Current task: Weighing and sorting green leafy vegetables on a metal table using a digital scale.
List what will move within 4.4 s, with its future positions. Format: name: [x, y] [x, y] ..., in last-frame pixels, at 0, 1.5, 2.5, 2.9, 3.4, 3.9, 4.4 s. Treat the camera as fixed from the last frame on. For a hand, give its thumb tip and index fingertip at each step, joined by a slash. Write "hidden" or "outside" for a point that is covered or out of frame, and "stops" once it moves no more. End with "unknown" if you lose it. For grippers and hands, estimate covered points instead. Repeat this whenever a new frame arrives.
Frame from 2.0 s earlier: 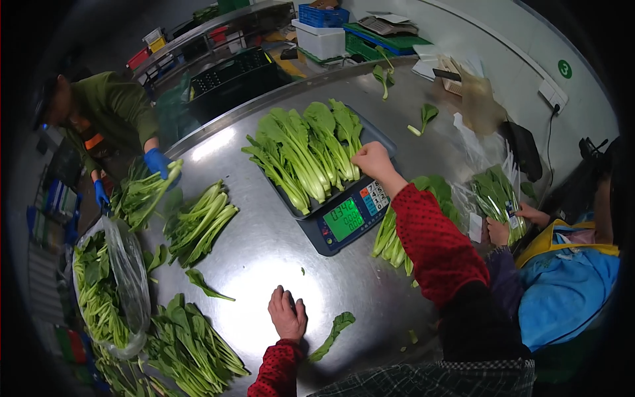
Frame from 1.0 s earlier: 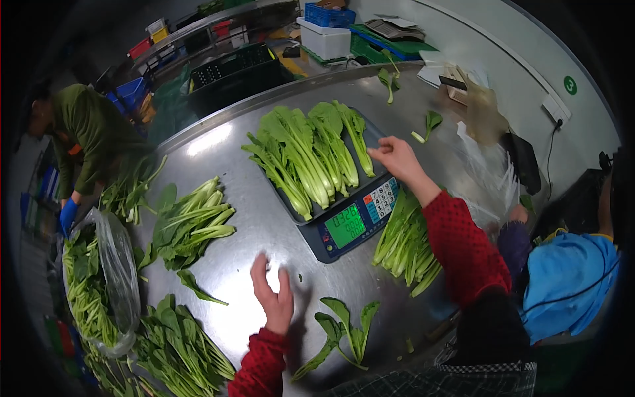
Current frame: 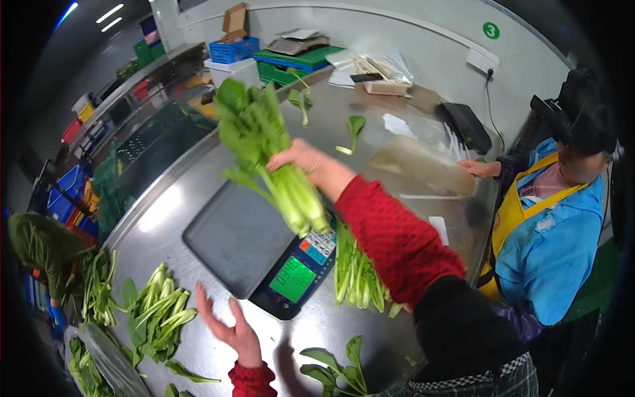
bunch of pale-stemmed greens: [270, 154] [374, 255] stops
small leafy sprig: [342, 372] [310, 392] outside outside hidden hidden hidden
left hand: [232, 302]/[205, 288] [340, 392]/[334, 387] outside outside outside outside outside
right hand: [272, 166]/[268, 159] [321, 390]/[331, 382] [288, 369]/[307, 348] outside outside outside outside

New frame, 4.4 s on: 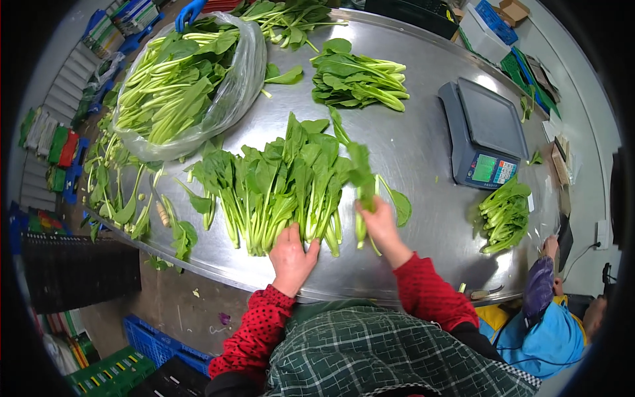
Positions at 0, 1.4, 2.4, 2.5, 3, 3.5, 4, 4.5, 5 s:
large bunch of leafy greens: hidden [332, 177] [327, 183] [324, 182] [334, 196] [359, 184] [489, 92] [486, 101] [486, 101]
handful of leafy stalks: hidden hidden hidden hidden hidden hidden hidden [443, 95] [411, 165]
left hand: [315, 241]/[297, 225] [346, 237]/[326, 224] [312, 248]/[303, 247] [321, 238]/[306, 235] [328, 269]/[320, 238] [366, 241]/[361, 232] [483, 137]/[481, 128] [460, 129]/[453, 117] [421, 191]/[415, 182]
right hand: [357, 204]/[362, 203] [350, 199]/[361, 184] [346, 205]/[360, 187] [345, 211]/[356, 189] [345, 273]/[337, 244] [368, 245]/[365, 220] [502, 129]/[494, 119] [492, 135]/[497, 132] [425, 208]/[423, 210]

